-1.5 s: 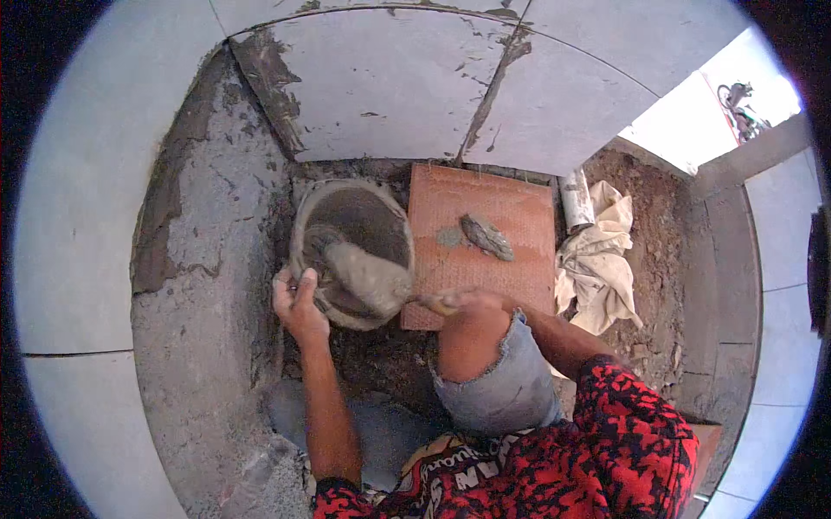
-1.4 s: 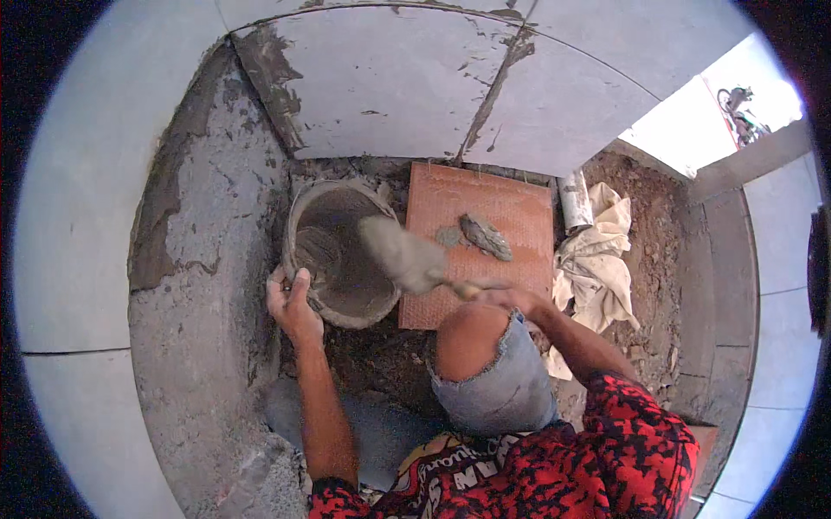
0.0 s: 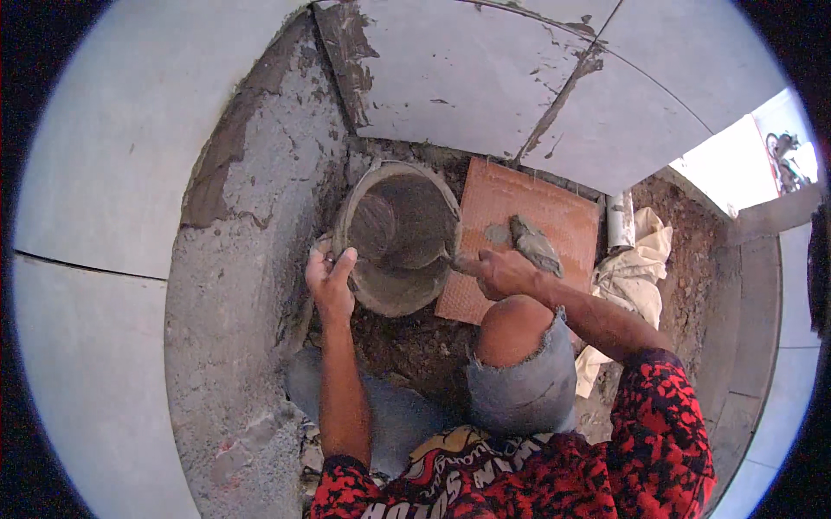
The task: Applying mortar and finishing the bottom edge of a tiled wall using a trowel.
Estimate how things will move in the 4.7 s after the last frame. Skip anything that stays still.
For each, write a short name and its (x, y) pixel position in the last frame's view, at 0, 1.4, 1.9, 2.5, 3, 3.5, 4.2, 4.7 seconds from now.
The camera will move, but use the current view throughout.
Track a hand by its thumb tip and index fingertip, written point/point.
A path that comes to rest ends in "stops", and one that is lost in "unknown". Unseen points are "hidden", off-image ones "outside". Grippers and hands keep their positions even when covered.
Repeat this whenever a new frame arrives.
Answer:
mortar-coated plastic bucket: (396, 239) (387, 236) (389, 228) (385, 228) (382, 233) (386, 226) (378, 227) (396, 233)
wooden-handled trowel: (428, 254) (412, 255) (406, 216) (409, 215) (418, 246) (419, 226) (431, 219) (406, 273)
left hand: (349, 251)/(337, 235) (339, 248)/(326, 235) (351, 247)/(338, 232) (358, 246)/(343, 229) (362, 246)/(349, 235) (364, 245)/(348, 228) (386, 247)/(373, 232) (368, 251)/(357, 239)
right hand: (483, 280)/(458, 261) (471, 282)/(443, 263) (453, 257)/(435, 234) (458, 261)/(436, 232) (460, 283)/(435, 258) (459, 262)/(442, 242) (454, 254)/(444, 231) (449, 281)/(432, 283)

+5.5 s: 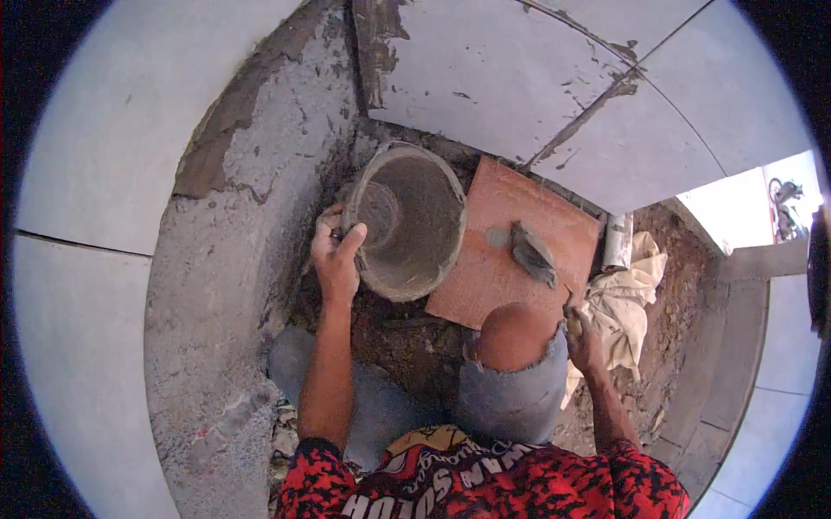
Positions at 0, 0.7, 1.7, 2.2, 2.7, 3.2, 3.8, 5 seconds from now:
mortar-coated plastic bucket: (404, 222) (398, 228) (386, 212) (395, 216) (397, 219) (405, 220) (603, 242) (681, 351)
wooden-handled trowel: (569, 298) (450, 236) (523, 198) (565, 257) (399, 231) (504, 256) (662, 291) (576, 315)
left hand: (359, 225)/(347, 209) (386, 237)/(375, 221) (340, 226)/(330, 217) (335, 228)/(324, 209) (352, 230)/(339, 213) (357, 210)/(346, 192) (628, 204)/(617, 186) (401, 270)/(385, 253)
right hand: (567, 332)/(577, 309) (480, 267)/(466, 247) (553, 279)/(546, 250) (553, 320)/(566, 296) (438, 262)/(430, 241) (513, 311)/(511, 276) (642, 316)/(634, 310) (566, 354)/(582, 340)

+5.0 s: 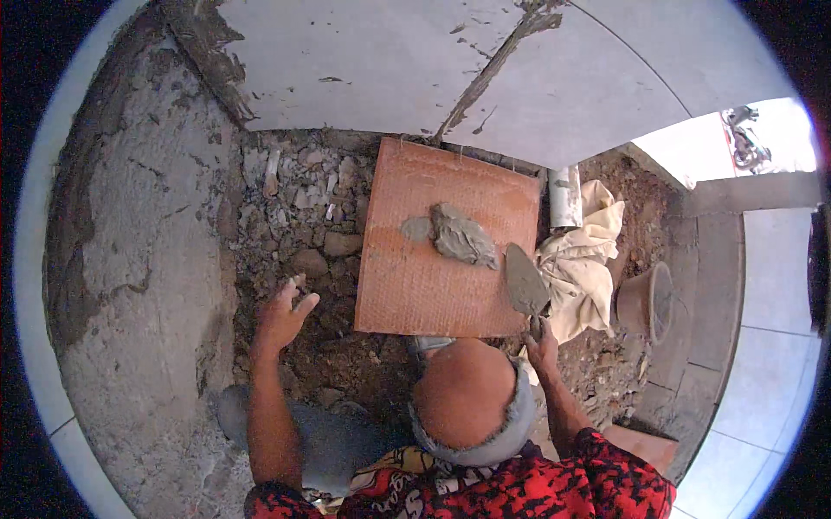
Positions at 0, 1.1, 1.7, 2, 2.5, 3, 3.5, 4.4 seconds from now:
wooden-handled trowel: (527, 291) (405, 199) (155, 209) (82, 197) (207, 192) (135, 190) (125, 213) (145, 147)
left hand: (316, 298)/(299, 279) (336, 313)/(315, 287) (324, 333)/(301, 303) stops
right hand: (525, 335)/(539, 316) (421, 241)/(424, 218) (207, 212)/(179, 184) (117, 169)/(99, 122) (246, 190)/(225, 160) (182, 169)/(153, 146) (163, 192)/(142, 164) (200, 130)/(186, 90)

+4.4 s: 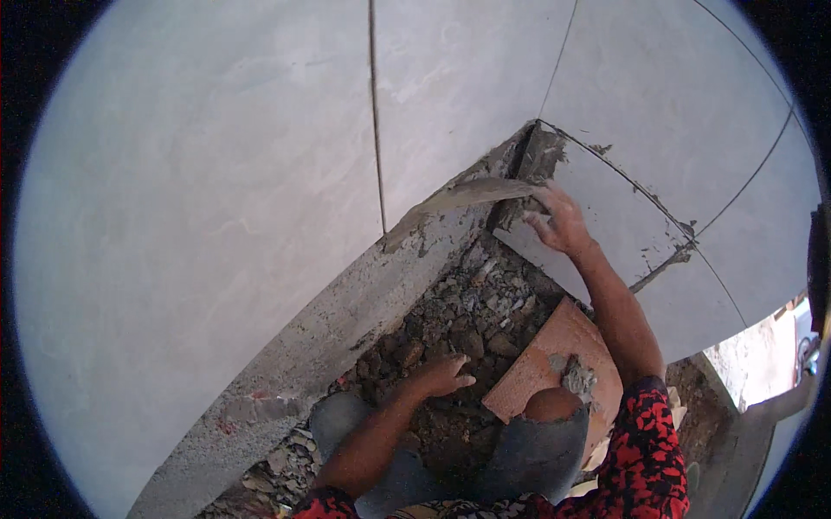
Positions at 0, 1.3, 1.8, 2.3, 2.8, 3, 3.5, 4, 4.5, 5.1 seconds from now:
wooden-handled trowel: (487, 193) (499, 181) (475, 206) (451, 224) (507, 164) (523, 173) (520, 232) (481, 196) (581, 348) (601, 398)
left hand: (473, 382)/(462, 355) (466, 391)/(453, 366) (467, 391)/(455, 365) (469, 392)/(459, 367) (465, 394)/(452, 368) (473, 392)/(463, 366) (473, 396)/(463, 372) (469, 399)/(456, 375) (468, 390)/(457, 368) (460, 398)/(452, 377)
right hand: (527, 218)/(530, 192) (482, 219)/(497, 213) (456, 249)/(472, 238) (436, 265)/(446, 257) (473, 191)/(489, 189) (496, 199)/(511, 201) (509, 268)/(520, 261) (473, 214)/(465, 224) (585, 391)/(591, 378) (606, 428)/(612, 422)

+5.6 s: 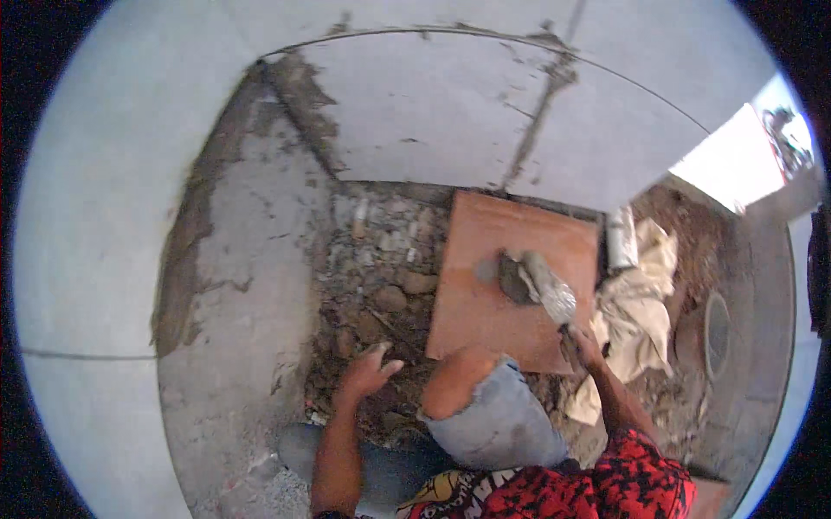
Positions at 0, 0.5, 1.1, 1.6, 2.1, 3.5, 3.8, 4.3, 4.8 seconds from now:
wooden-handled trowel: (554, 296) (427, 221) (346, 193) (297, 189) (512, 237) (373, 226) (347, 207) (305, 199) (568, 267)
left hand: (400, 362)/(383, 343) (404, 364)/(387, 342) (396, 376)/(379, 353) (402, 378)/(384, 351) (386, 378)/(372, 353) (389, 384)/(371, 360) (389, 384)/(372, 361) (399, 377)/(382, 352) unknown
right hand: (571, 330)/(563, 332) (446, 273)/(447, 259) (365, 229)/(374, 225) (305, 229)/(319, 198) (522, 293)/(534, 275) (391, 266)/(391, 264) (366, 245)/(381, 240) (322, 250)/(334, 221) (572, 316)/(580, 300)

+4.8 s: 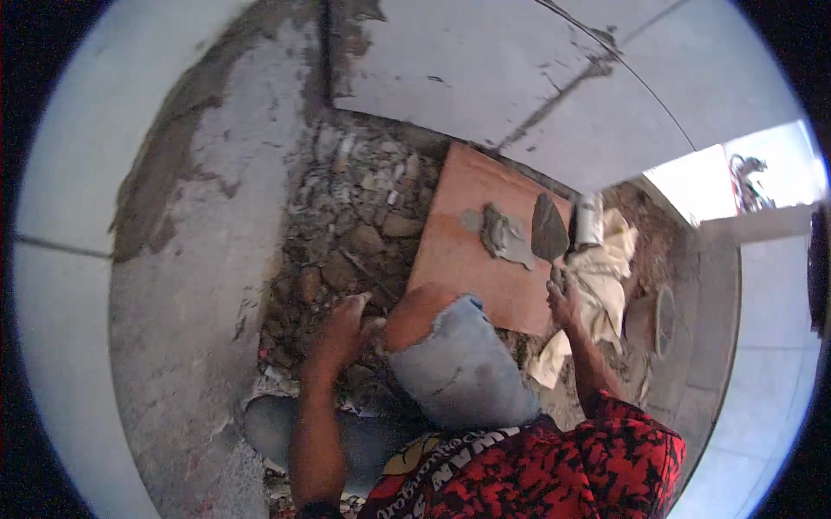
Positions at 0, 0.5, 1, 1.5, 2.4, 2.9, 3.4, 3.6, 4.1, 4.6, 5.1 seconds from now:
wooden-handled trowel: (551, 239) (517, 246) (513, 254) (412, 101) (324, 61) (322, 20) (312, 44) (318, 61) (325, 134) (543, 262) (502, 270)
right hand: (550, 284)/(556, 271) (537, 282)/(533, 273) (528, 290)/(518, 295) (436, 162)/(431, 143) (344, 124)/(359, 99) (311, 64)/(328, 59) (297, 130)/(303, 96) (310, 147)/(321, 113) (355, 189)/(365, 152) (542, 299)/(550, 292) (508, 310)/(512, 298)

